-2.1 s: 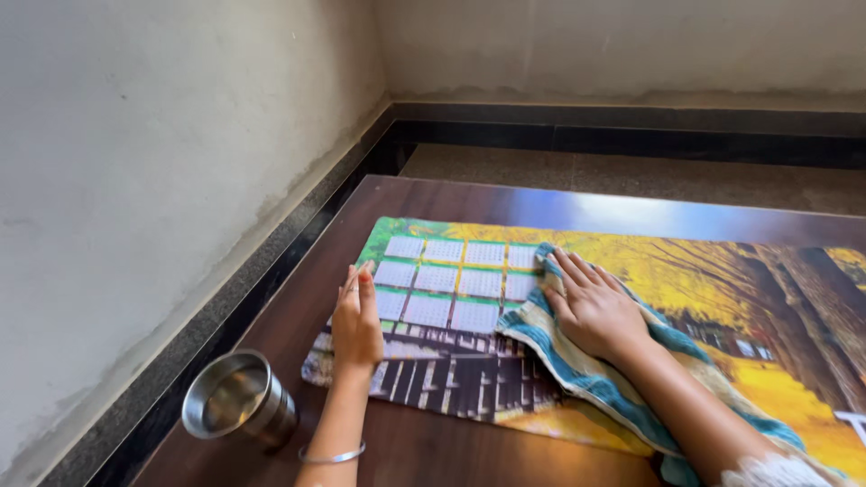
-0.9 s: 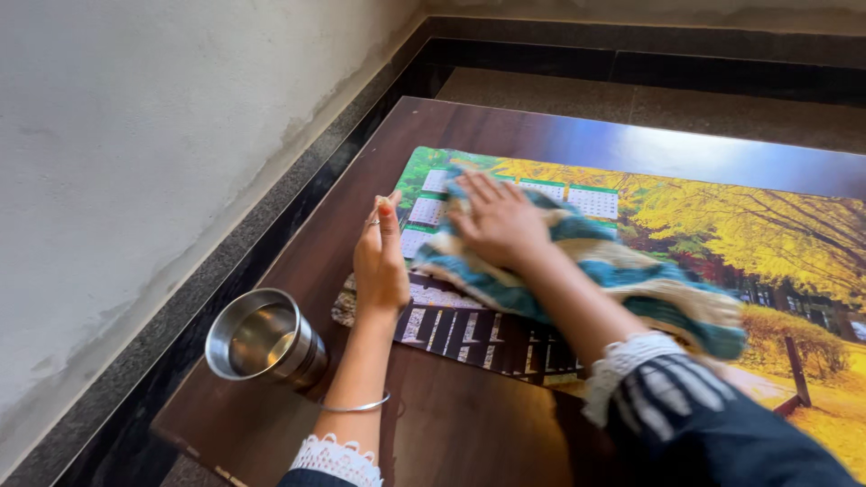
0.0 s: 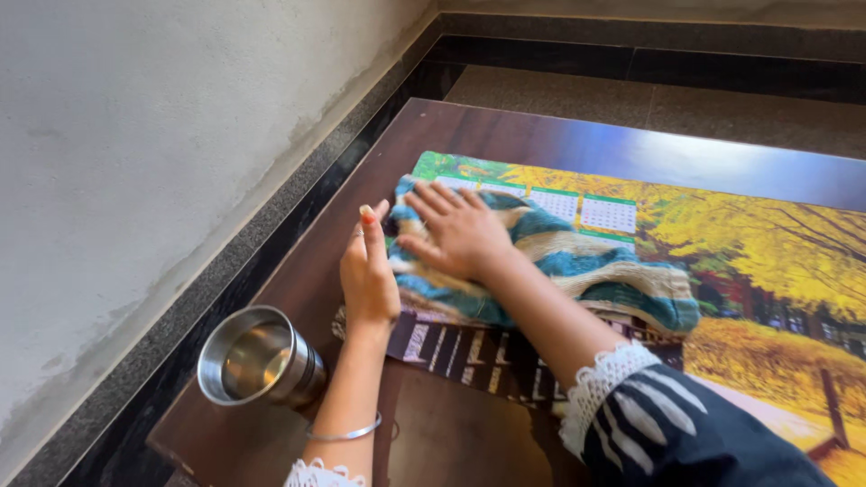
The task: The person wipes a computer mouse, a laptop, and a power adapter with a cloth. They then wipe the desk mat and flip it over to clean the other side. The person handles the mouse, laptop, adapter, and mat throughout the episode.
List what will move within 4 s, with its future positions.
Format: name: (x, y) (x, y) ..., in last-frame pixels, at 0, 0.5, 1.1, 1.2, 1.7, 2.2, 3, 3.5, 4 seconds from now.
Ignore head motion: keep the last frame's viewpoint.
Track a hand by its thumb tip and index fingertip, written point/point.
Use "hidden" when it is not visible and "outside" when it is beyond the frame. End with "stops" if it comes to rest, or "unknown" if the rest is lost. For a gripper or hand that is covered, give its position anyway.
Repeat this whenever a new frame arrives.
desk mat with autumn print and black underside: (677, 304) (677, 304) (712, 315) (727, 317) outside (761, 286) (760, 298) (772, 285) (772, 285)
teal and cream striped cloth: (541, 260) (584, 362) (854, 417) (849, 412) outside (845, 316) outside outside (714, 339)
left hand: (365, 214)/(384, 201) (423, 244)/(387, 221) (460, 219)/(425, 209) (475, 196)/(475, 189) (597, 132)/(660, 85) (507, 57)/(521, 32) (417, 212)/(463, 214) (493, 228)/(456, 194) (481, 228)/(453, 199)
right hand: (405, 239)/(411, 192) (481, 328)/(488, 267) (745, 332)/(748, 293) (757, 291)/(745, 273) (756, 243)/(850, 110) (758, 172)/(773, 156) outside/(839, 344) outside (587, 308)/(594, 256)

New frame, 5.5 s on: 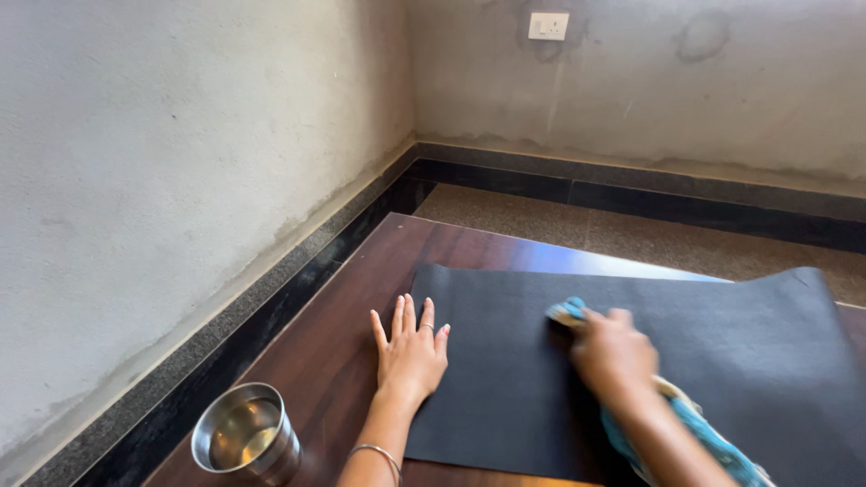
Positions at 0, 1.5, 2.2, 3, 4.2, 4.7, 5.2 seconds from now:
desk mat with autumn print and black underside: (643, 368) (643, 368) (643, 368) (602, 368) (653, 428) stops
teal and cream striped cloth: (656, 413) (653, 435) (737, 446) (622, 431) (622, 431) (650, 439) (712, 453)
left hand: (445, 328)/(424, 299) (449, 332)/(438, 301) (448, 332)/(428, 302) (417, 339)/(403, 305) (450, 332)/(421, 301) (448, 335)/(420, 302) (449, 341)/(427, 302)
right hand: (584, 332)/(584, 315) (516, 380)/(522, 370) (619, 364)/(631, 347) (752, 368)/(785, 321) (815, 385)/outside (520, 391)/(509, 361) (573, 375)/(586, 368)

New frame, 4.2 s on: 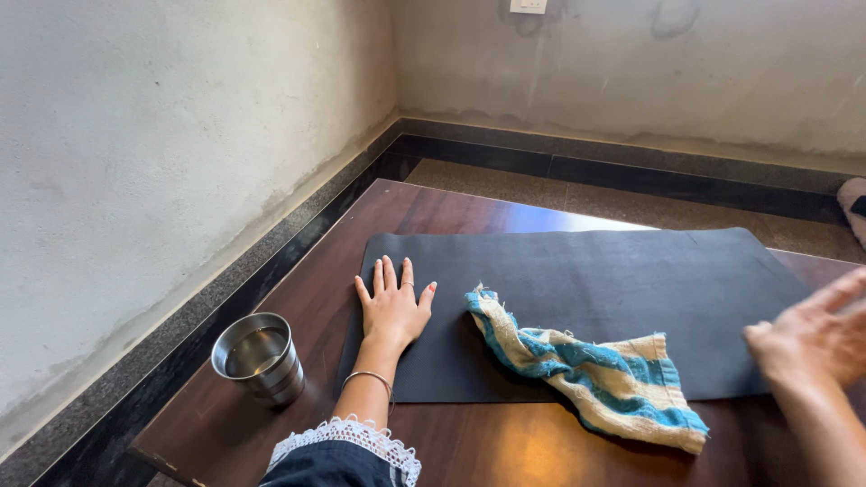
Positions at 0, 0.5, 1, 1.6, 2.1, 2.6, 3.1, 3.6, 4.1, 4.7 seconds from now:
teal and cream striped cloth: (589, 372) (611, 374) (664, 384) (724, 375) (660, 359) (600, 360) (623, 355) (620, 339) (612, 369) (688, 381)
left hand: (430, 286)/(403, 259) (429, 288)/(402, 259) (429, 293)/(408, 259) (423, 300)/(404, 268) (443, 287)/(422, 258) (443, 281)/(430, 258) (450, 289)/(429, 261) (448, 292)/(428, 263) stops
right hand: (753, 321)/(862, 279) (493, 332)/(484, 307) (541, 317)/(554, 312) (645, 303)/(658, 299) (568, 288)/(570, 272) (472, 308)/(477, 280) (589, 268)/(619, 265) (521, 279)/(510, 266) (482, 323)/(479, 302) (589, 329)/(603, 337)

